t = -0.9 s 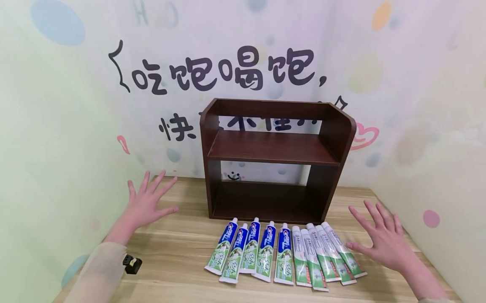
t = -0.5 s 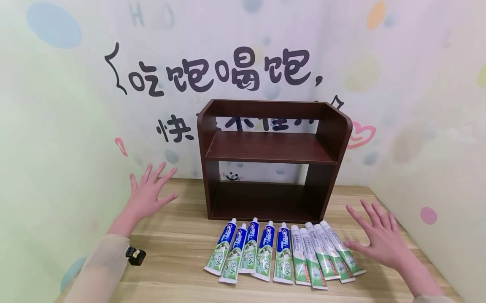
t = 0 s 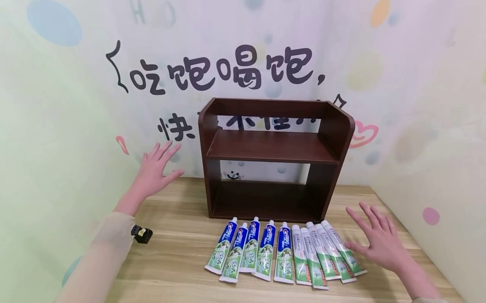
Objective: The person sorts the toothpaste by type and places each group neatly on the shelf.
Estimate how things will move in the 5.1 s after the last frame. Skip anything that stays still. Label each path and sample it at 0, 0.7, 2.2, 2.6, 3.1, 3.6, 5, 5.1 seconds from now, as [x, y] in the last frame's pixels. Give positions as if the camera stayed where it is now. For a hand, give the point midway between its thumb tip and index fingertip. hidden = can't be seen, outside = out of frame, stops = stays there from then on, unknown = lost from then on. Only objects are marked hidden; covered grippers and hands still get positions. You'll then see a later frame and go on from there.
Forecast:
left hand: [182, 158] [191, 128] [206, 120] stops
right hand: [345, 226] [344, 226] [339, 234] [338, 237] [336, 240] [335, 241] [339, 245] [339, 245]

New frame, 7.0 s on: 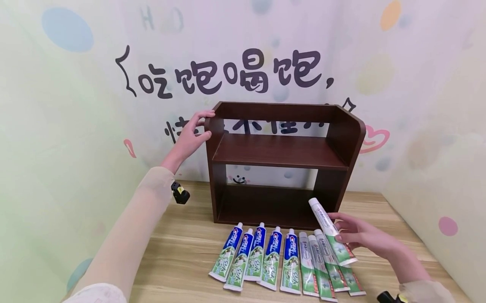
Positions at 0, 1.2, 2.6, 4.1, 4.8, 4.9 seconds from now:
white and green toothpaste tube: [331, 231] [300, 190] [262, 132] [240, 128] [235, 137] [234, 138]
right hand: [331, 226] [301, 186] [264, 129] [243, 124] [235, 135] [234, 137]

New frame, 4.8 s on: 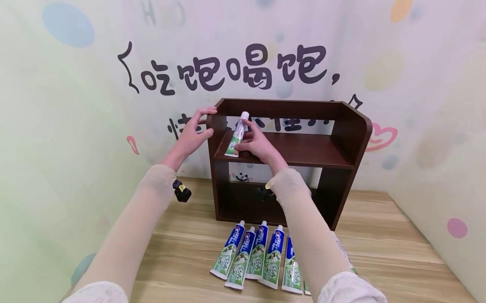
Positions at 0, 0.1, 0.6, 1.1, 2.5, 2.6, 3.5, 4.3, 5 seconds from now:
white and green toothpaste tube: [238, 135] [236, 135] [232, 140] [231, 141] [224, 143] stops
right hand: [238, 132] [236, 134] [231, 139] [230, 140] [227, 145] [227, 145] [231, 140] [251, 125] [279, 139]

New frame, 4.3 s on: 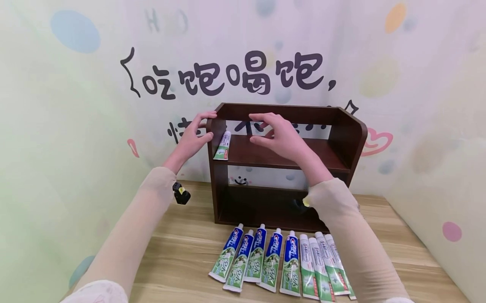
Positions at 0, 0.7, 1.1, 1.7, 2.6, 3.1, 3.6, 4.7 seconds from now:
right hand: [250, 129] [277, 142] [293, 163] [316, 195] [333, 232] [334, 244] [335, 253] [334, 252]

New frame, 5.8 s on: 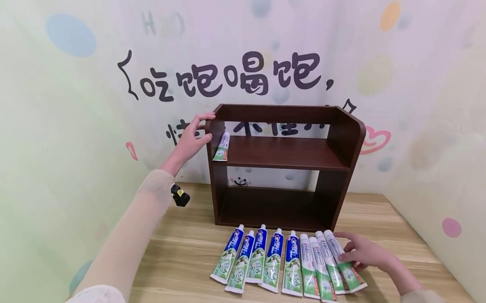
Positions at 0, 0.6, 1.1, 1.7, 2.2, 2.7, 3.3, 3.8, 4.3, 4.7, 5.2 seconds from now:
white and green toothpaste tube: [343, 262] [335, 251] [321, 242] [310, 227] [300, 210] [289, 189] [277, 163] [270, 146] [260, 129] [258, 120] [253, 123]
right hand: [335, 245] [325, 233] [313, 224] [303, 211] [293, 194] [284, 173] [273, 150] [266, 134] [258, 118] [256, 112] [252, 116]

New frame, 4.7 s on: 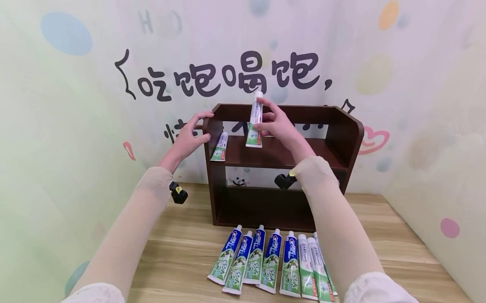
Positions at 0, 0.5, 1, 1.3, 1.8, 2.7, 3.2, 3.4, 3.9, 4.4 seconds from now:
white and green toothpaste tube: [256, 120] [251, 123] [245, 135] [245, 139] [244, 145] stops
right hand: [255, 112] [250, 116] [245, 128] [243, 132] [244, 138] [243, 146] stops

